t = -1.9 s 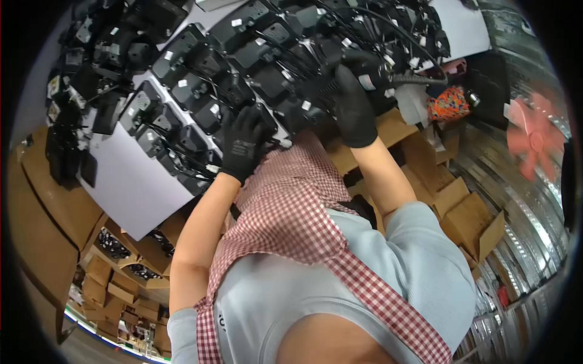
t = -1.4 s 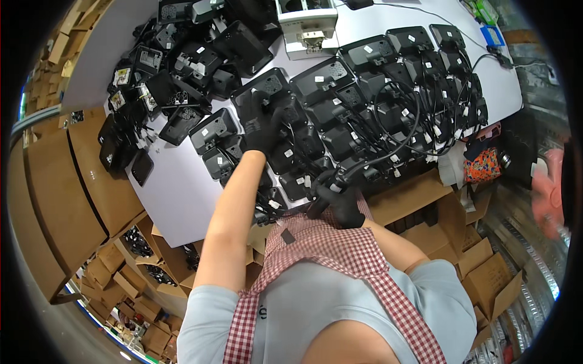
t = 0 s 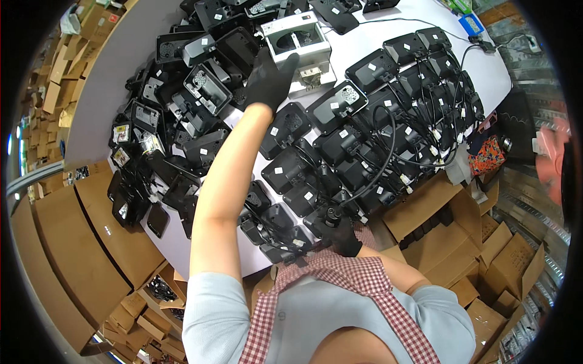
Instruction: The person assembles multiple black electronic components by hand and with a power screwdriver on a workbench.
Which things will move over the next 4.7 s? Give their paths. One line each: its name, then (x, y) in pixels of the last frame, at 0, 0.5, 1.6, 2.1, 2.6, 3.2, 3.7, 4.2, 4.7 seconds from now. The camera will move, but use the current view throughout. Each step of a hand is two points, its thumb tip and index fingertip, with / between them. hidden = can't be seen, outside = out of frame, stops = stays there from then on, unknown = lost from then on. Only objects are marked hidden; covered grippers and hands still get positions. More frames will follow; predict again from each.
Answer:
black corded power screwdriver: (332, 220) (331, 218) (324, 223) (333, 213) (330, 212) (317, 177) (275, 100) (271, 104) (246, 107)
white screw feeder machine: (299, 53) (289, 61) (276, 66) (277, 73) (255, 90) (253, 86) stops
left hand: (293, 57)/(266, 52) (276, 52)/(257, 47) (261, 67)/(244, 66) (260, 62)/(247, 65) (230, 85)/(224, 88) (223, 180)/(214, 173) (242, 187)/(224, 171) (246, 183)/(228, 166) (249, 183)/(232, 167)
right hand: (317, 227)/(319, 220) (315, 223)/(317, 219) (309, 232)/(312, 230) (315, 221)/(317, 214) (314, 217)/(315, 213) (308, 171)/(304, 155) (268, 86)/(270, 73) (260, 92)/(262, 79) (231, 102)/(230, 92)

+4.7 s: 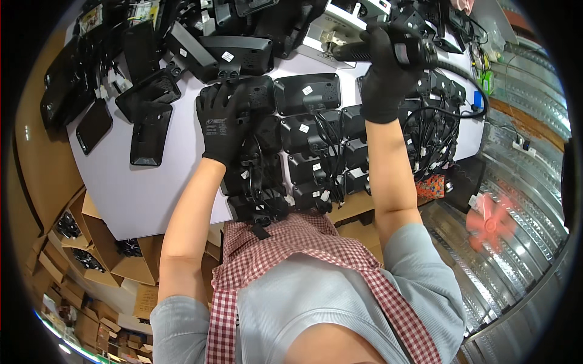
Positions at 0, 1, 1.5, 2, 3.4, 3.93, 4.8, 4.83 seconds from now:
black corded power screwdriver: (386, 52) (306, 77) (339, 87) (379, 74) (398, 92) (344, 130) (291, 145) (290, 142)
right hand: (374, 33)/(382, 26) (293, 66)/(297, 54) (324, 78)/(333, 62) (366, 54)/(376, 50) (407, 80)/(422, 73) (340, 122)/(348, 107) (266, 141)/(267, 129) (269, 140)/(269, 127)

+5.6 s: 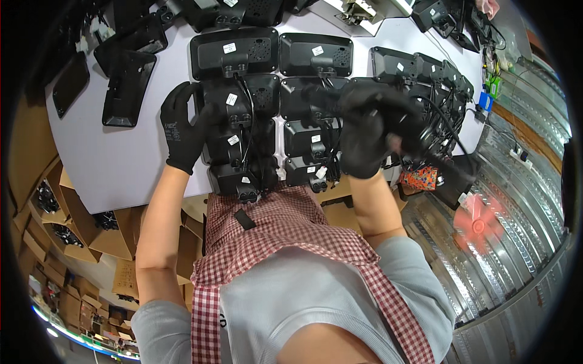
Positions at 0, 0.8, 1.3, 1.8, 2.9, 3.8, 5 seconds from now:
black corded power screwdriver: (369, 116) (299, 167) (432, 81) (413, 71) (304, 172) (388, 107) (295, 210)
left hand: (211, 106)/(196, 85) (216, 107)/(204, 81) (212, 110)/(200, 85) (222, 152)/(207, 129) (227, 152)/(213, 126) (223, 152)/(210, 126) (219, 152)/(210, 126)
right hand: (376, 116)/(378, 93) (270, 165)/(275, 157) (427, 64)/(434, 53) (416, 54)/(418, 45) (285, 171)/(290, 164) (391, 97)/(394, 81) (270, 221)/(279, 213)

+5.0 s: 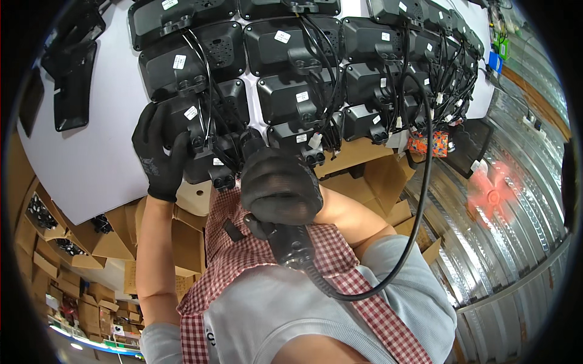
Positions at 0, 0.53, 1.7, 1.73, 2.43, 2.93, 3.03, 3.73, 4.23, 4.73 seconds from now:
black corded power screwdriver: (276, 200) (493, 22) (322, 198) (321, 198) (392, 275) (400, 257) (400, 261) (334, 227) (314, 217) (305, 196)
left hand: (182, 133)/(165, 103) (186, 138)/(164, 107) (203, 176)/(193, 155) (204, 176)/(194, 158) (256, 161)/(272, 163) (246, 150)/(273, 167) (247, 155)/(273, 171) (231, 149)/(233, 137) (236, 129)/(240, 123) (233, 135)/(238, 128)

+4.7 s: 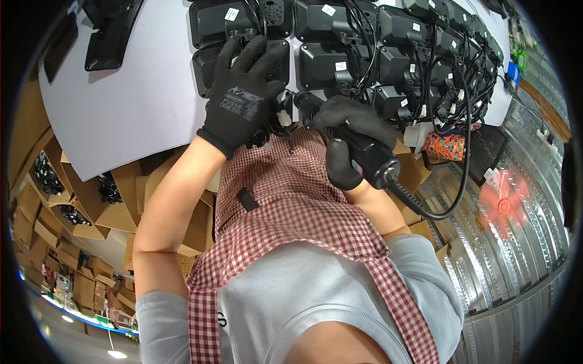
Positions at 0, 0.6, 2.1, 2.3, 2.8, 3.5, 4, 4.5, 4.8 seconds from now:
black corded power screwdriver: (348, 138) (394, 151) (391, 148) (381, 142) (362, 137) (346, 141) (323, 147) (497, 29) hidden
left hand: (271, 90)/(277, 85) (285, 113)/(285, 89) (282, 94)/(284, 82) (277, 93)/(276, 87) (271, 94)/(276, 88) (273, 103)/(278, 88) (273, 93)/(278, 83) (277, 100)/(272, 96) (273, 112)/(271, 99)
right hand: (325, 143)/(351, 120) (424, 185)/(443, 146) (391, 151)/(408, 122) (373, 144)/(394, 115) (349, 136)/(370, 115) (321, 145)/(344, 122) (287, 153)/(298, 136) unknown

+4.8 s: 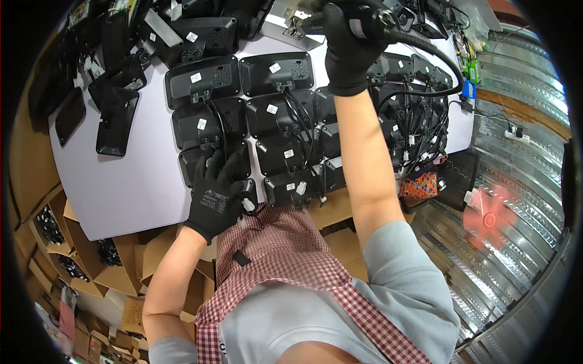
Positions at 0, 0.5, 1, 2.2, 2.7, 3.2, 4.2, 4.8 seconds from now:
black corded power screwdriver: (348, 23) (326, 204) (303, 247) (259, 265) (255, 261) (263, 254) (271, 201) (277, 200)
black monitor unit with cable: (277, 73) (277, 73) (277, 73) (277, 73) (277, 73) (277, 73) (277, 73) (307, 68)
black monitor unit with cable: (280, 113) (280, 113) (280, 113) (280, 113) (280, 113) (280, 113) (280, 113) (294, 115)
left hand: (241, 198)/(239, 187) (241, 208)/(241, 189) (242, 204)/(242, 186) (238, 199)/(240, 191) (238, 198)/(240, 190) (240, 197)/(241, 190) (239, 167)/(238, 138) (295, 100)/(278, 69)
right hand: (325, 6)/outside (346, 227)/(329, 181) (299, 262)/(312, 240) (247, 281)/(245, 276) (243, 274)/(242, 271) (249, 267)/(246, 257) (264, 217)/(259, 199) (263, 207)/(269, 184)

